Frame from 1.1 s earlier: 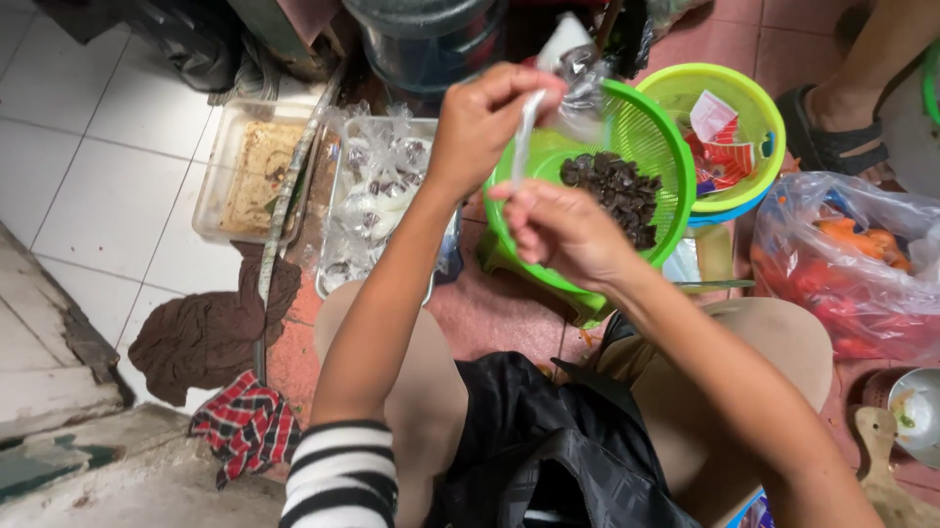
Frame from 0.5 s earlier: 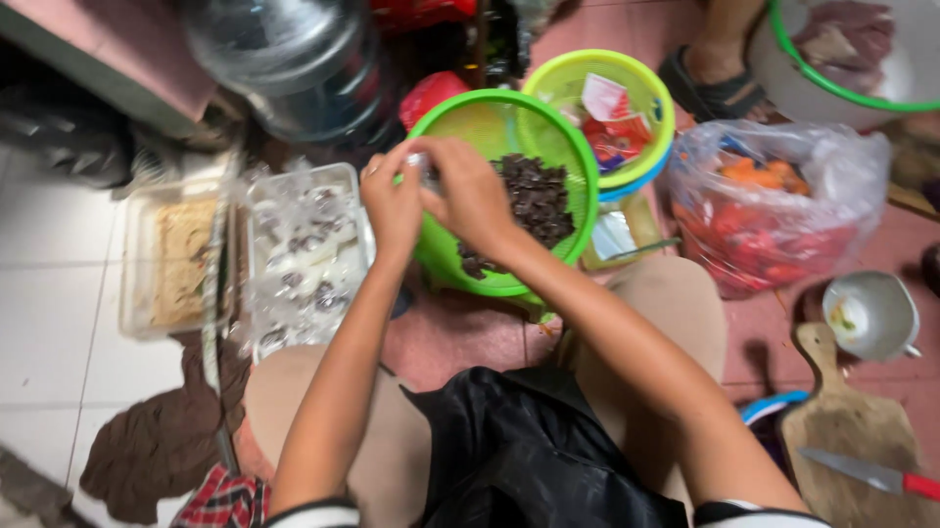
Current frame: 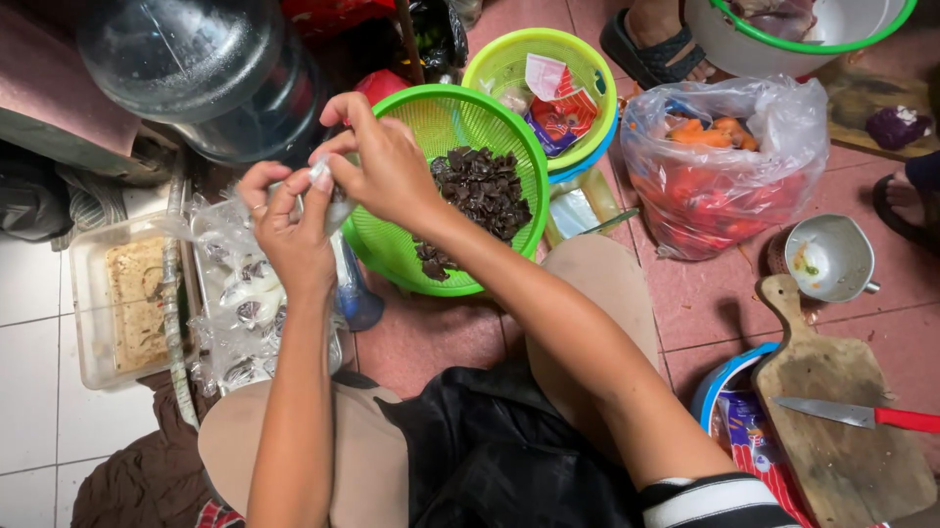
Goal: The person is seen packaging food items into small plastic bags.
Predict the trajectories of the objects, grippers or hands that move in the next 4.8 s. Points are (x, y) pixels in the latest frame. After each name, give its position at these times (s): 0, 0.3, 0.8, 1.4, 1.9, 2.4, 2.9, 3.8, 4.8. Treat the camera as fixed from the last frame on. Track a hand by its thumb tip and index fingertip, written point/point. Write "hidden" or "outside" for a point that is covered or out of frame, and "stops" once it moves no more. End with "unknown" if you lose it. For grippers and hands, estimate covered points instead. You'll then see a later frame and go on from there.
small filled plastic bag: (332, 202) (302, 228) (272, 288) hidden hidden hidden hidden hidden hidden
metal tray of bagged food: (253, 301) (253, 301) (253, 301) (279, 283) (289, 280) (347, 296) (485, 353) (455, 372) (408, 358)
bunch of filled plastic bags: hidden hidden hidden hidden hidden hidden hidden (164, 274) (369, 154)
left hand: (319, 182)/(319, 182) (270, 189)/(284, 190) (233, 259)/(265, 260) (190, 272)/(193, 285) (238, 310)/(227, 321) (293, 357)/(321, 339) (428, 428)/(394, 352) (415, 445)/(384, 393) (397, 443)/(408, 411)
right hand: (325, 160)/(330, 125) (300, 202)/(289, 184) (183, 211)/(163, 201) (343, 251)/(349, 232) (340, 250)/(355, 250) (406, 247)/(412, 240) (458, 372)/(458, 219) (363, 46)/(398, 91) (411, 69)/(408, 91)

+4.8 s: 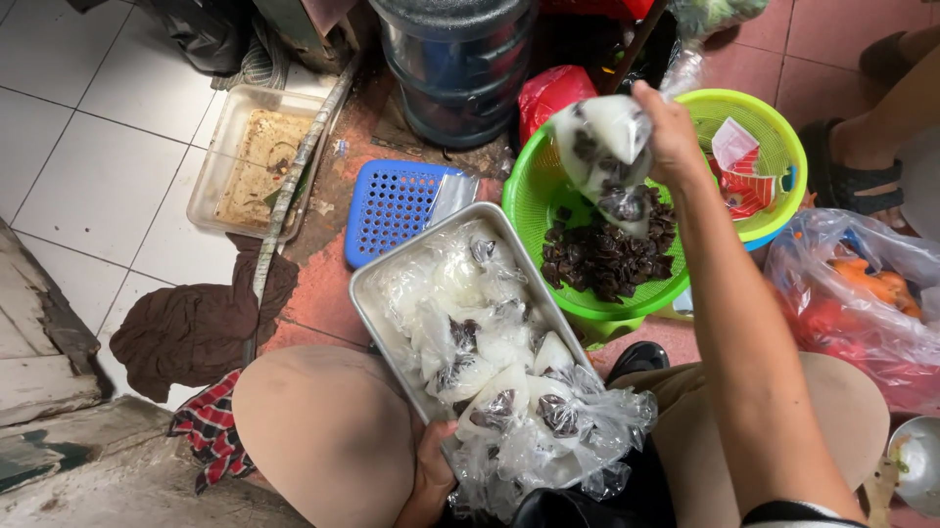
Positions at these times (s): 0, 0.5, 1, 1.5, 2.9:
metal tray of bagged food: (485, 349) (484, 358) (564, 388) (280, 272) hidden
bunch of filled plastic bags: (607, 155) (599, 165) (573, 203) stops
blue plastic stool: (402, 213) (402, 213) (402, 213) (402, 213) (506, 11)
left hand: (446, 425)/(464, 398) (449, 434)/(442, 379) (491, 463)/(472, 375) (248, 383)/(276, 364) unknown
right hand: (645, 83)/(625, 101) (581, 135)/(594, 128) (592, 162)/(604, 92) (457, 199)/(447, 176) (566, 58)/(632, 21)

